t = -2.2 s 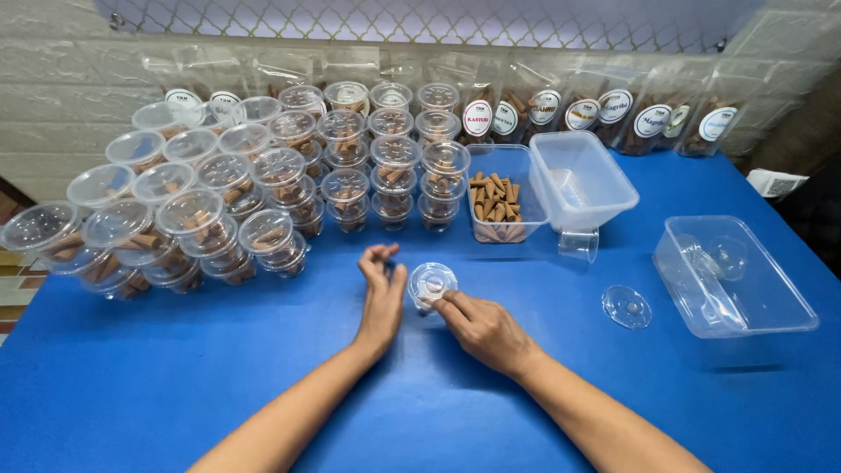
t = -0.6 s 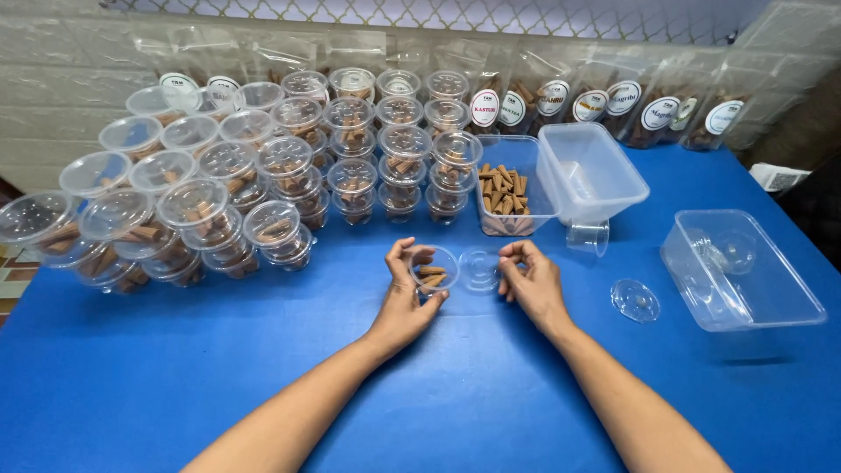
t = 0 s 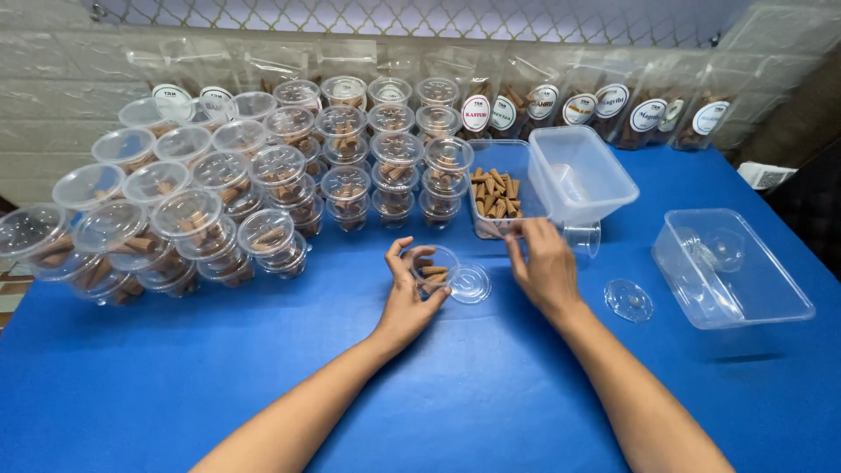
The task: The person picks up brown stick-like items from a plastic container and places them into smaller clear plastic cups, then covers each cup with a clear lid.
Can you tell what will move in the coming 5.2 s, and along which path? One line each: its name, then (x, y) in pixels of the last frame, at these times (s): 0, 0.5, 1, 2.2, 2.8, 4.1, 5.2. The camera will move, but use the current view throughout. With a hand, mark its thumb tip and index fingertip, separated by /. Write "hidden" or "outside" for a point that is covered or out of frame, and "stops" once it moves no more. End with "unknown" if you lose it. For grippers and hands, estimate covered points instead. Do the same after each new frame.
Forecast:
clear plastic cup with brown cones: (434, 272) (445, 264) (454, 270) (448, 262) (448, 262) (454, 264) (456, 263)
brown incense cone: hidden hidden hidden (513, 175) (449, 257) hidden hidden
left hand: (450, 292)/(412, 242) (464, 283)/(428, 236) (469, 291)/(438, 241) (466, 283)/(430, 240) (468, 282)/(441, 241) (467, 286)/(443, 244) (473, 284)/(451, 237)
right hand: (508, 237)/(510, 234) (481, 193)/(491, 205) (479, 197)/(489, 215) (507, 190)/(500, 164) (454, 252)/(459, 246) (487, 191)/(487, 217) (465, 242)/(463, 227)

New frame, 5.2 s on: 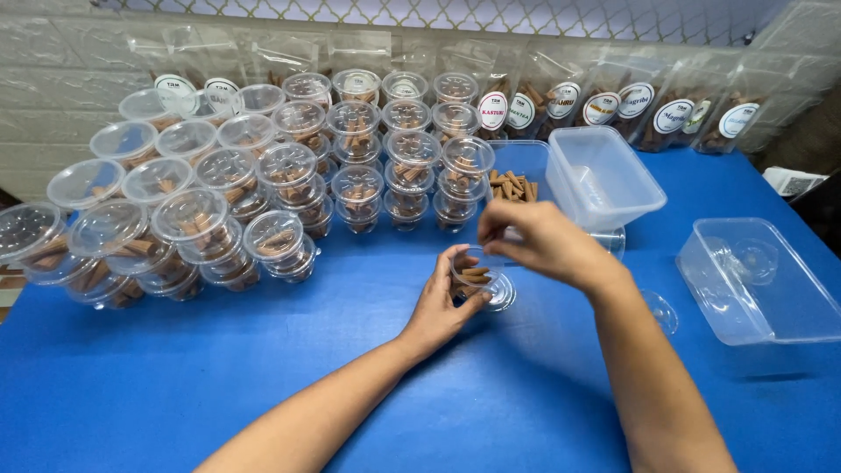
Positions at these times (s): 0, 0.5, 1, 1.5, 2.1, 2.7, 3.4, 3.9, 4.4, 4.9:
clear plastic cup with brown cones: (473, 275) (469, 279) (473, 276) (470, 275) (472, 273) (466, 269) (458, 268) (487, 295) (491, 299) (490, 302)
left hand: (490, 296)/(467, 246) (490, 295)/(470, 244) (490, 300)/(472, 246) (484, 299)/(464, 252) (485, 296)/(463, 247) (479, 291)/(452, 241) (476, 283)/(449, 244) (500, 320)/(487, 266) (509, 311)/(488, 278) (487, 294)/(490, 281)
right hand: (485, 254)/(483, 238) (475, 277)/(468, 282) (488, 238)/(477, 237) (527, 194)/(537, 205) (489, 225)/(502, 229) (511, 229)/(514, 217) (500, 315)/(511, 312) (524, 275)/(523, 259) (501, 278)/(508, 259) (500, 278)/(507, 259)

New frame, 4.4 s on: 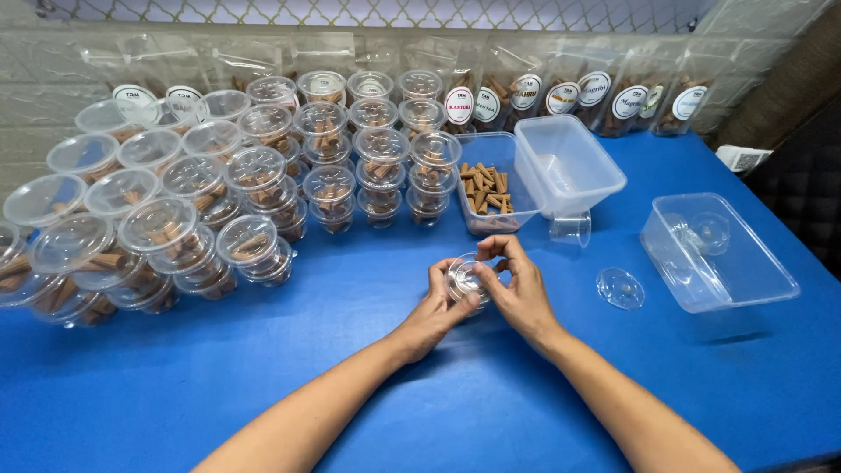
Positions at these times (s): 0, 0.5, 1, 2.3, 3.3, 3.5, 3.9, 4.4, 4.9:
clear plastic cup with brown cones: (467, 285) (466, 288) (460, 291) (466, 295) (461, 301) stops
round clear plastic lid: (469, 279) (466, 283) (460, 287) (468, 289) (461, 297) stops
left hand: (483, 294)/(463, 266) (462, 280)/(465, 268) (444, 264)/(456, 267) (453, 268)/(453, 270) stops
right hand: (474, 265)/(481, 245) (474, 264)/(480, 245) (469, 266)/(463, 250) (477, 260)/(476, 269) (471, 278)/(473, 269) (471, 278)/(473, 272) (474, 278)/(479, 267) (477, 279)/(479, 266) (475, 278)/(474, 261)

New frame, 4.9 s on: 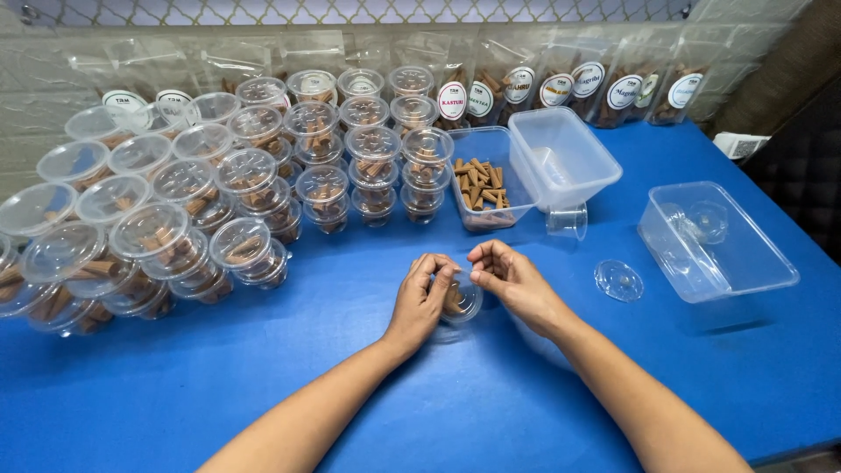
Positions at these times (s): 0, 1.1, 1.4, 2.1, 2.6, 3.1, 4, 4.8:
clear plastic cup with brown cones: (457, 301) (458, 304) (463, 311) (448, 292) (443, 283) (448, 271) (449, 266) (445, 264)
round clear plastic lid: (459, 297) (459, 300) (464, 307) (448, 287) (443, 277) (446, 263) stops
left hand: (449, 266)/(456, 273) (454, 269)/(453, 277) (465, 277)/(460, 283) (432, 256)/(449, 257) (423, 254)/(441, 252) (442, 262)/(443, 241) (461, 281)/(436, 236) (459, 278)/(427, 234)
right hand: (470, 275)/(468, 258) (468, 269)/(467, 260) (464, 276)/(462, 264) (465, 279)/(465, 270) (458, 290)/(459, 259) (460, 283)/(463, 243) (459, 284)/(453, 236) (447, 289)/(449, 248)

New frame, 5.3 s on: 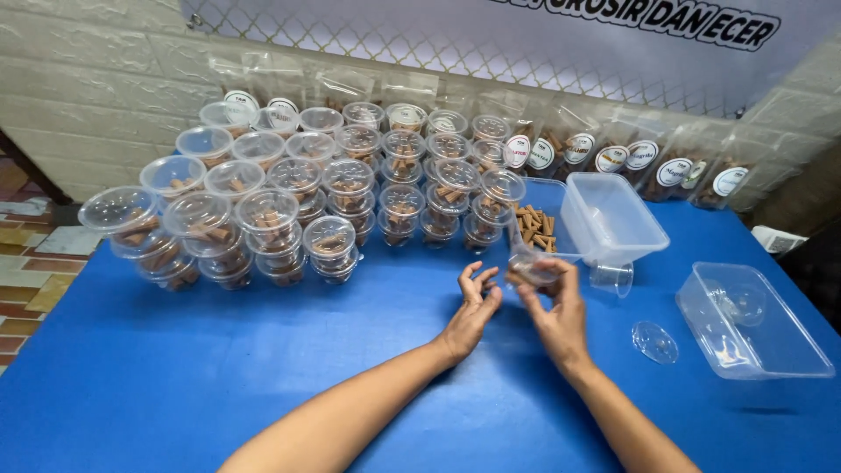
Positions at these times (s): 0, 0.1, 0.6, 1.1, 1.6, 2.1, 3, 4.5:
clear plastic cup with brown cones: (534, 269) (541, 256) (422, 215) (403, 189) stops
round clear plastic lid: (537, 264) (546, 250) (424, 207) (403, 180) stops
empty clear plastic cup: (611, 277) (611, 277) (611, 277) (611, 277) (611, 277) (611, 277) (565, 289) (510, 307)
left hand: (498, 287)/(482, 265) (495, 290)/(486, 273) (516, 318)/(515, 294) (514, 317)/(515, 297) (510, 316)/(514, 302) (514, 325)/(521, 318) (527, 334)/(518, 279) (524, 328)/(507, 286)
right hand: (516, 286)/(540, 261) (532, 274)/(559, 250) (410, 233)/(435, 201) (397, 205)/(415, 181) (402, 210)/(417, 173) (511, 297)/(511, 270) (569, 303)/(568, 302) (518, 336)/(519, 319)

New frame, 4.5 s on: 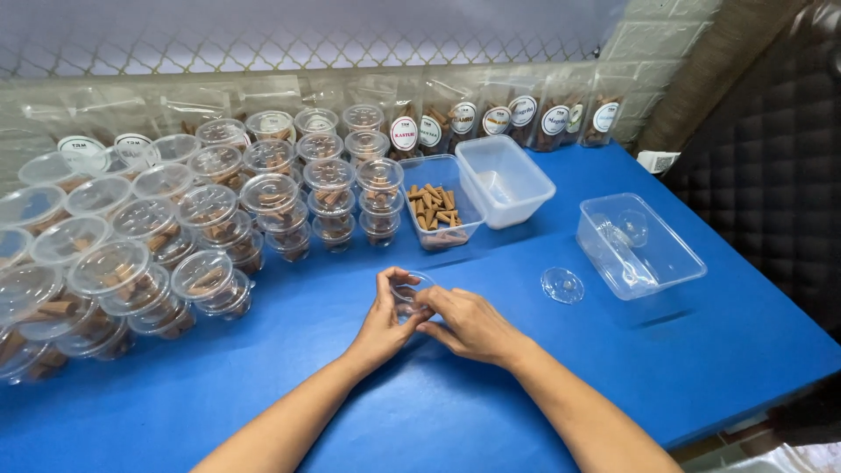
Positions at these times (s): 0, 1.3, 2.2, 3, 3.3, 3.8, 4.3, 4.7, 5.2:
right hand: (418, 324)/(415, 308) (464, 252)/(456, 223) (430, 256)/(437, 240) (438, 261)/(434, 241) (439, 257)/(439, 243) (439, 251)/(438, 244) (434, 248)/(434, 246) (433, 242)/(435, 246) (429, 247)/(427, 245)

